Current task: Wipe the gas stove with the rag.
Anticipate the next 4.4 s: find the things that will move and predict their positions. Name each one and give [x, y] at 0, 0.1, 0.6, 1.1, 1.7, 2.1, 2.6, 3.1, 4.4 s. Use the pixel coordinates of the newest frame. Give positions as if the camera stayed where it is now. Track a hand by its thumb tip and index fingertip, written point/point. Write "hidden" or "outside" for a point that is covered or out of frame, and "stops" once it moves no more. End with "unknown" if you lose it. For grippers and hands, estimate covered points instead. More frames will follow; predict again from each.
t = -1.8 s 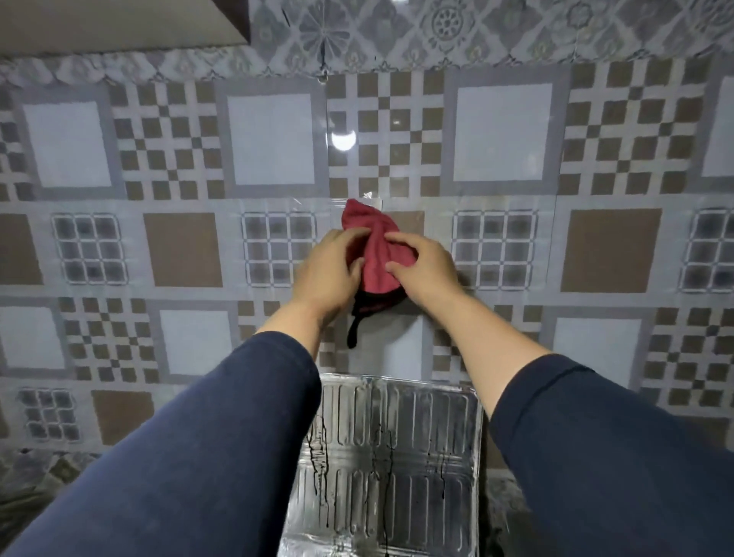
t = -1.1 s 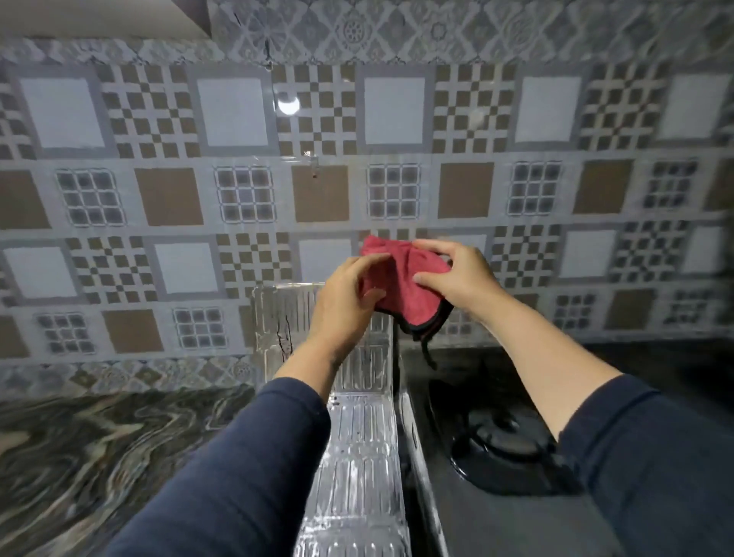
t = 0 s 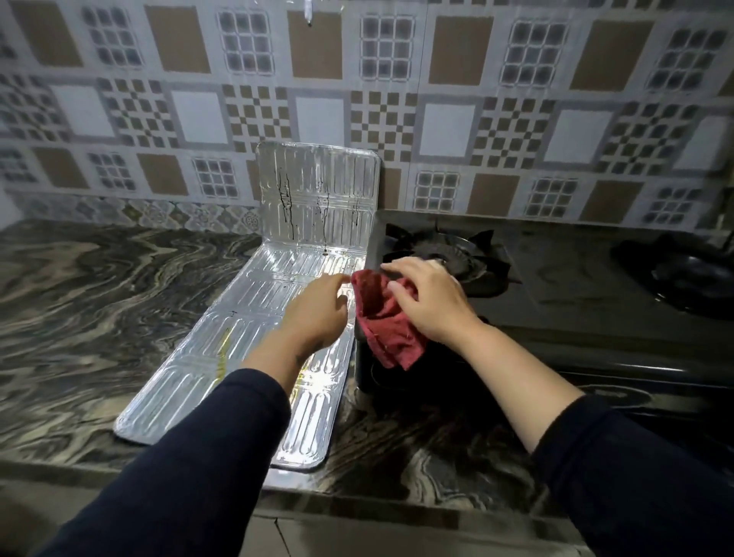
red rag with black trim: [387, 319] [385, 319] [439, 329] [480, 324] [488, 330] [534, 321] [553, 308] [544, 256] [490, 213]
left hand: [344, 298]/[351, 279] [338, 305]/[350, 273] [398, 298]/[397, 275] [428, 318]/[422, 290] [428, 320]/[420, 288] [432, 311]/[424, 280] [495, 274]/[489, 245] [518, 273]/[492, 242] [436, 228]/[400, 208]
right hand: [390, 281]/[382, 265] [366, 314]/[358, 291] [409, 325]/[409, 300] [445, 322]/[435, 298] [462, 326]/[456, 301] [500, 306]/[506, 287] [516, 300]/[515, 278] [506, 255]/[498, 241] [466, 229]/[457, 215]

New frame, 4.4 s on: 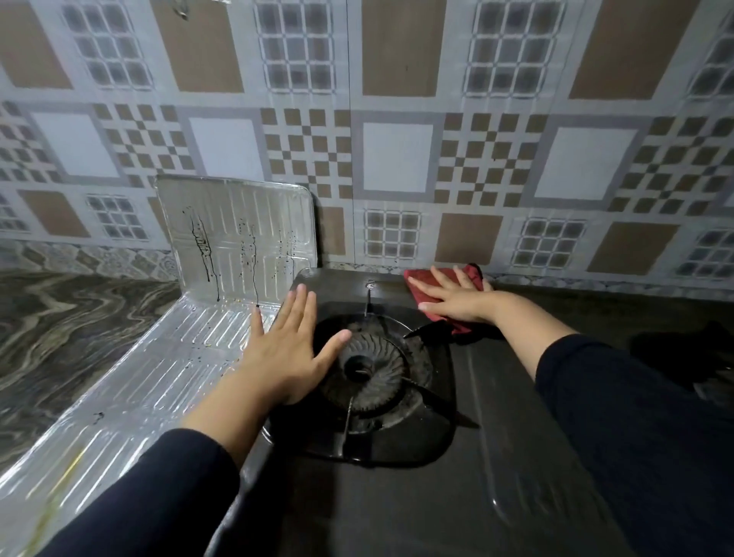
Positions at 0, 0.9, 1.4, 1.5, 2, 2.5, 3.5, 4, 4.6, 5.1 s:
red rag with black trim: [445, 294] [350, 282] [317, 283] [318, 283] [329, 284] [427, 293] [670, 540] outside outside outside
left hand: [349, 329]/[311, 285] [340, 324]/[305, 279] [341, 322]/[305, 280] [339, 321]/[305, 280] [340, 324]/[304, 282] [346, 325]/[310, 290] [626, 555]/[574, 446] outside/[580, 456] outside/[573, 457] [556, 473]/[552, 406]
right hand: [417, 305]/[410, 278] [346, 279]/[346, 261] [297, 292]/[292, 273] [299, 294]/[292, 274] [311, 294]/[313, 270] [418, 299]/[413, 285] [657, 556]/[639, 486] outside outside outside/[610, 506]

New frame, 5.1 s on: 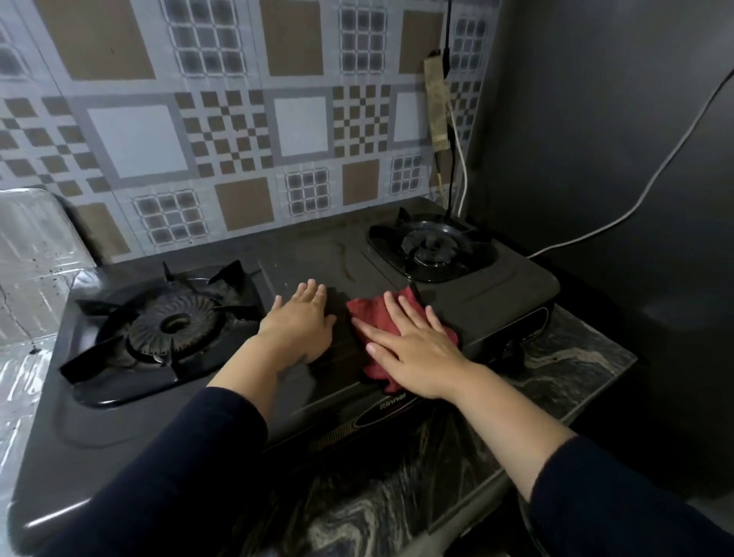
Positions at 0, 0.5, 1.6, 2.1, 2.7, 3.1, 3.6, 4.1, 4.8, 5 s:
red rag with black trim: [393, 327] [354, 277] [333, 225] [346, 221] [383, 207] [418, 202] [337, 223] [323, 299] [56, 480] outside
left hand: [330, 313]/[320, 280] [302, 277]/[293, 247] [317, 261]/[287, 221] [329, 261]/[300, 218] [332, 263]/[303, 225] [332, 259]/[304, 227] [303, 257]/[284, 219] [300, 316]/[268, 280] outside outside
right hand: [371, 338]/[355, 310] [327, 278]/[316, 259] [308, 233]/[312, 214] [321, 216]/[337, 206] [352, 204]/[384, 197] [384, 195]/[420, 191] [309, 230]/[327, 216] [303, 320]/[292, 296] [21, 541]/outside outside

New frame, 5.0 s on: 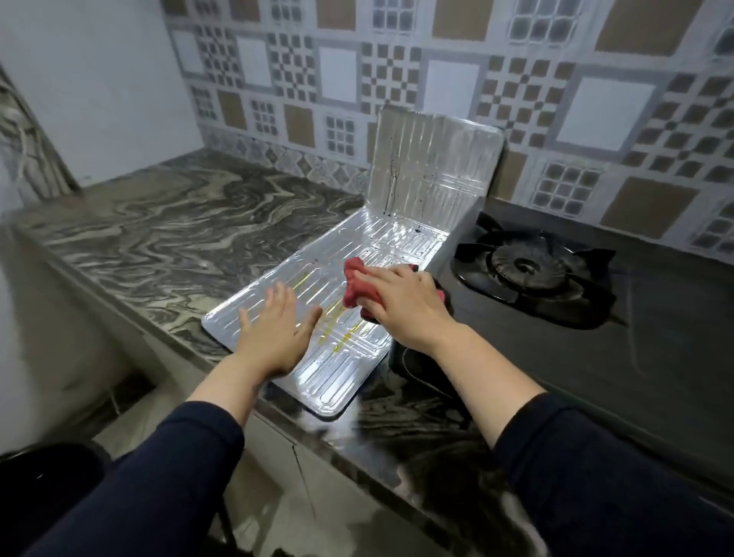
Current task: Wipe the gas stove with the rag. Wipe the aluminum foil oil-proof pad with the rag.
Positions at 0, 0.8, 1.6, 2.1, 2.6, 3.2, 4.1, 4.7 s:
red rag with black trim: [374, 287] [327, 340] [288, 330] [306, 296] [259, 303] [309, 280] [271, 330] [302, 247]
ribbed aluminum foil oil-proof pad: [381, 247] [381, 247] [381, 247] [381, 247] [381, 247] [381, 247] [319, 292] [319, 296]
left hand: [318, 308]/[288, 285] [297, 384]/[239, 335] [300, 377]/[242, 330] [252, 338]/[205, 292] [251, 344]/[206, 298] [248, 344]/[205, 297] [235, 292]/[229, 275] [227, 291]/[225, 273]
right hand: [357, 296]/[351, 270] [294, 351]/[292, 329] [268, 332]/[259, 317] [280, 296]/[281, 282] [238, 306]/[229, 295] [281, 282]/[285, 266] [239, 332]/[249, 317] [279, 244]/[282, 232]

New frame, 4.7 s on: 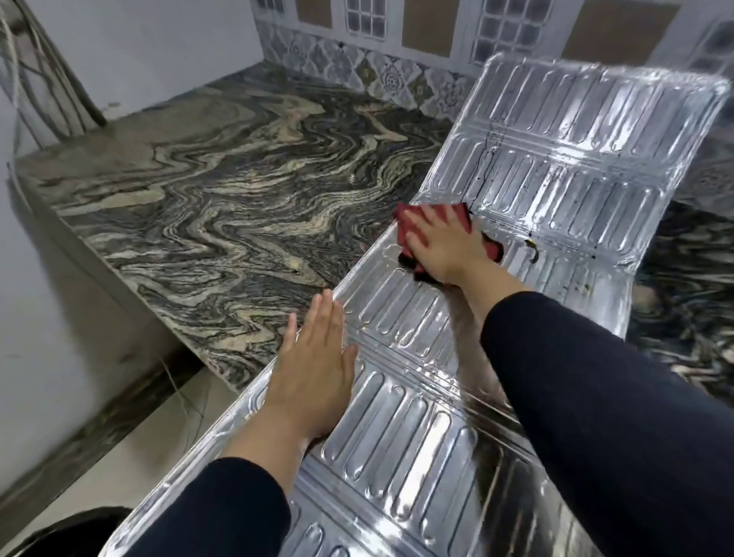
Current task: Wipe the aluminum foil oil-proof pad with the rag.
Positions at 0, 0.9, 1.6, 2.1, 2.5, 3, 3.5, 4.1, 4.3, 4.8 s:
red rag with black trim: [443, 238] [516, 335] [560, 283] [452, 291] [486, 271] [479, 230] [514, 207] [622, 242] [585, 278] [569, 345]
ribbed aluminum foil oil-proof pad: [459, 316] [440, 369] [404, 405] [420, 393] stops
left hand: [349, 342]/[336, 294] [367, 312]/[337, 274] [388, 313]/[357, 273] [385, 311]/[356, 271] [415, 249]/[402, 212] [425, 240]/[410, 211] [452, 248]/[410, 207] [451, 254]/[409, 210] stops
right hand: [408, 233]/[406, 210] [472, 328]/[484, 287] [517, 274]/[520, 247] [410, 289]/[407, 257] [444, 260]/[443, 231] [449, 218]/[446, 196] [481, 190]/[491, 172] [580, 226]/[597, 207] [544, 257]/[566, 231] [526, 328]/[536, 291]

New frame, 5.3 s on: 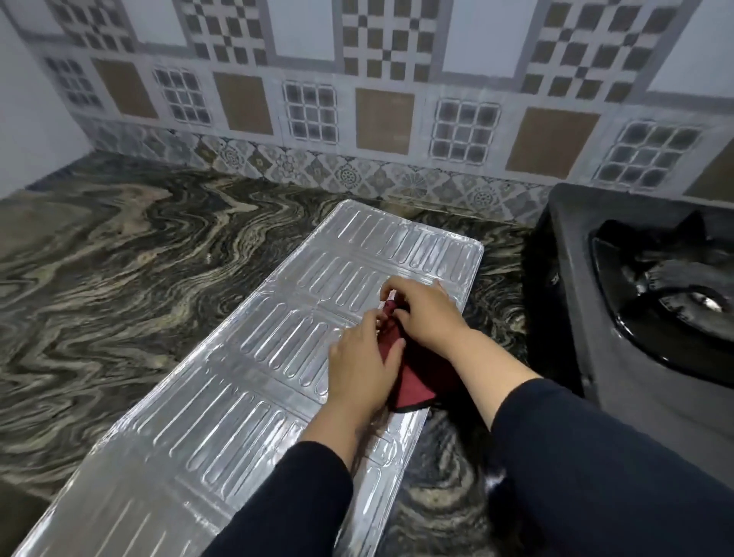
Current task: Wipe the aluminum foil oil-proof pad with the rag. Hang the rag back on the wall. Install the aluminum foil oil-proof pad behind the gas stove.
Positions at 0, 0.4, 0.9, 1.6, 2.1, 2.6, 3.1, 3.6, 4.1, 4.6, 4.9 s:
red rag with black trim: [413, 362] [461, 198] outside outside outside stops
ribbed aluminum foil oil-proof pad: [287, 396] [287, 396] [287, 396] [287, 396] [287, 396] [287, 396] [279, 436] [277, 448] [162, 430] [86, 458] [108, 431]
left hand: [402, 338]/[386, 316] [428, 204]/[440, 180] outside outside outside [157, 411]/[162, 393] [139, 429]/[125, 394] [157, 436]/[141, 388] outside outside outside
right hand: [401, 311]/[381, 299] [489, 148]/[471, 141] outside outside [455, 1]/outside [229, 399]/[216, 383] [159, 407]/[154, 405] [161, 404]/[149, 411] [6, 301]/outside [184, 209]/[146, 192] [206, 180]/[158, 180]

